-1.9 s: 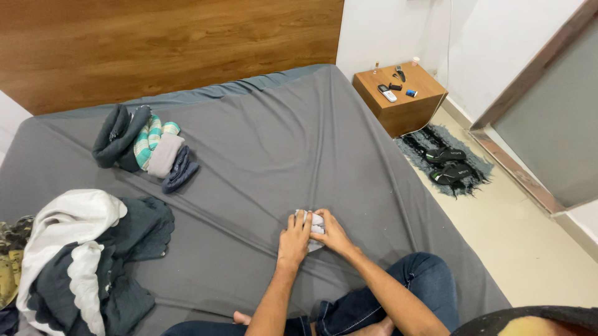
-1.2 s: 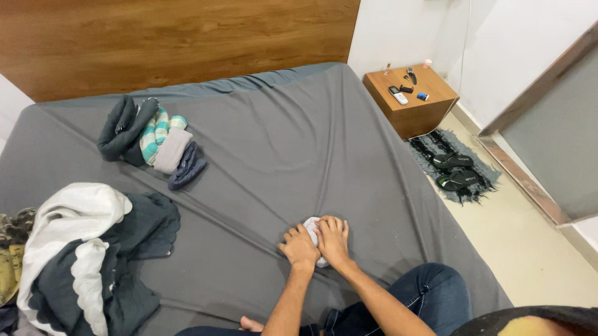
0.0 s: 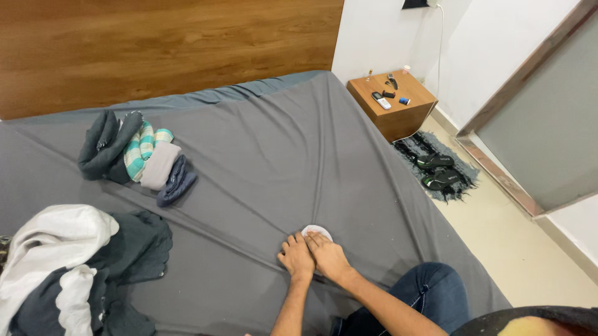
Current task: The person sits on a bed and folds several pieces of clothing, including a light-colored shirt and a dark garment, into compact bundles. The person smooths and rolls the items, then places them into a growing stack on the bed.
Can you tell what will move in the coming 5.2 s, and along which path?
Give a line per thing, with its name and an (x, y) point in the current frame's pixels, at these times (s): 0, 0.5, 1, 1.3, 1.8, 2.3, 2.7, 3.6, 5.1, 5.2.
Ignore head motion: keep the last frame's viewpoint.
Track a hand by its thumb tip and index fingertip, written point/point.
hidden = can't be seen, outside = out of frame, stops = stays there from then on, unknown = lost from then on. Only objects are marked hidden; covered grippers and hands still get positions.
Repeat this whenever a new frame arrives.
light gray rolled cloth: (317, 238) (315, 247) (319, 251) (320, 251) (326, 252) (333, 269) (327, 249) (312, 223) (315, 230) (316, 230)
left hand: (306, 244)/(299, 234) (307, 247)/(295, 231) (315, 252)/(297, 233) (313, 253)/(295, 230) (312, 256)/(298, 235) (312, 253)/(313, 232) (317, 275)/(310, 229) (323, 253)/(306, 222) stops
right hand: (315, 254)/(308, 234) (318, 256)/(307, 240) (317, 251)/(305, 239) (316, 248)/(308, 241) (315, 248)/(314, 243) (324, 267)/(315, 226) (310, 259)/(313, 228) (313, 225)/(313, 224) (318, 218)/(315, 219) (319, 216)/(314, 220)

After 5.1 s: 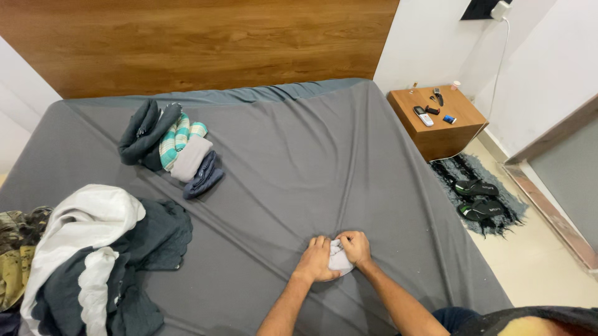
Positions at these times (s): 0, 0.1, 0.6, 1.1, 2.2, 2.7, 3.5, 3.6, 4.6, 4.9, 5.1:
light gray rolled cloth: (339, 257) (339, 257) (262, 160) (212, 119) (199, 144) stops
white scalloped cloth: (84, 222) (84, 222) (84, 222) (84, 222) (84, 222) (84, 222) (84, 222) (103, 222) outside stops
dark green scalloped cloth: (136, 261) (136, 261) (136, 261) (136, 261) (136, 261) (136, 261) (136, 261) (147, 254) hidden hidden hidden
yellow and black patterned cloth: (17, 257) (17, 257) (17, 257) (17, 257) (17, 257) (17, 257) (17, 257) (17, 257) (17, 257) (17, 257) outside
left hand: (338, 275)/(329, 240) (337, 275)/(327, 242) (271, 193)/(251, 171) (219, 135)/(206, 125) (305, 240)/(292, 220) (280, 303)/(272, 274) (146, 310)/(127, 294) (143, 300)/(129, 297) outside outside (34, 292)/(31, 287)
right hand: (341, 237)/(338, 237) (343, 235)/(337, 238) (328, 236)/(335, 232) (329, 230)/(333, 225) (349, 235)/(352, 231) (319, 277)/(326, 270) (347, 292)/(354, 294) (340, 293)/(346, 292) outside/(264, 291) outside/(267, 300) outside/(268, 298)

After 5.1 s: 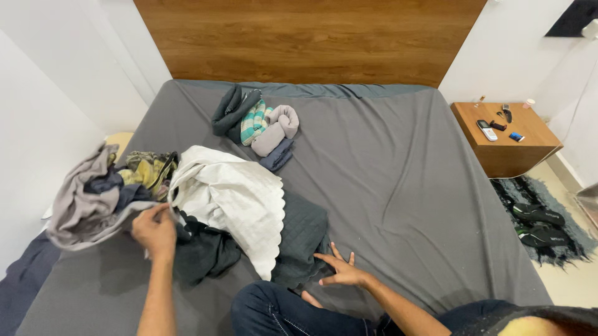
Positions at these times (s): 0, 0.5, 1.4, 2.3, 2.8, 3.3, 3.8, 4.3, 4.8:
white scalloped cloth: (234, 198) (234, 198) (234, 198) (234, 198) (234, 198) (245, 184) (235, 185) (209, 197) (211, 201)
dark green scalloped cloth: (297, 238) (297, 238) (297, 238) (297, 238) (297, 238) (303, 212) (291, 239) (255, 240) (247, 241)
taupe gray cloth: (89, 213) (212, 274) (256, 262) (359, 261) (358, 254) (344, 258) (389, 247) (408, 244) (408, 246)
yellow and black patterned cloth: (148, 171) (166, 199) (190, 217) (190, 217) (190, 217) (190, 217) (193, 180) (163, 217) (163, 222)
navy blue garment: (114, 187) (192, 222) (168, 300) (209, 263) (206, 252) (206, 252) (185, 252) (127, 273) (148, 264)
pink plaid scarf: hidden (189, 192) (158, 257) (158, 257) (158, 257) (158, 257) (145, 252) (133, 213) hidden
taupe gray cloth: hidden hidden hidden hidden hidden hidden (265, 261) (184, 291) (176, 295)
left hand: (166, 209)/(165, 205) (313, 247)/(317, 243) (221, 246)/(202, 224) (238, 236)/(197, 206) (275, 234)/(301, 211) (283, 220)/(295, 207) (252, 225)/(264, 223) (204, 255)/(210, 240) (232, 250)/(220, 247)
right hand: (321, 286)/(316, 258) (327, 258)/(323, 245) (304, 245)/(297, 237) (442, 214)/(440, 210) (317, 280)/(319, 255) (378, 258)/(384, 241) (449, 248)/(448, 238) (462, 259)/(459, 248) (471, 267)/(466, 256)

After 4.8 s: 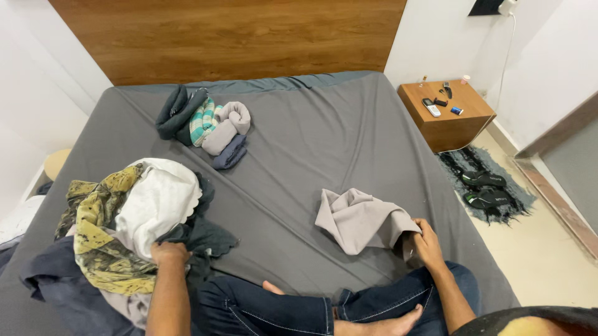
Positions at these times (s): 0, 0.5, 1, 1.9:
taupe gray cloth: (363, 221) (357, 219) (366, 223) (349, 231)
taupe gray cloth: (131, 306) (156, 265) stops
left hand: (194, 253)/(181, 252) (309, 242)/(297, 227) (308, 214)/(314, 205) (345, 301)/(337, 270)
right hand: (417, 231)/(413, 222) (408, 228)/(404, 224) (416, 225)/(416, 227) (429, 235)/(433, 213)

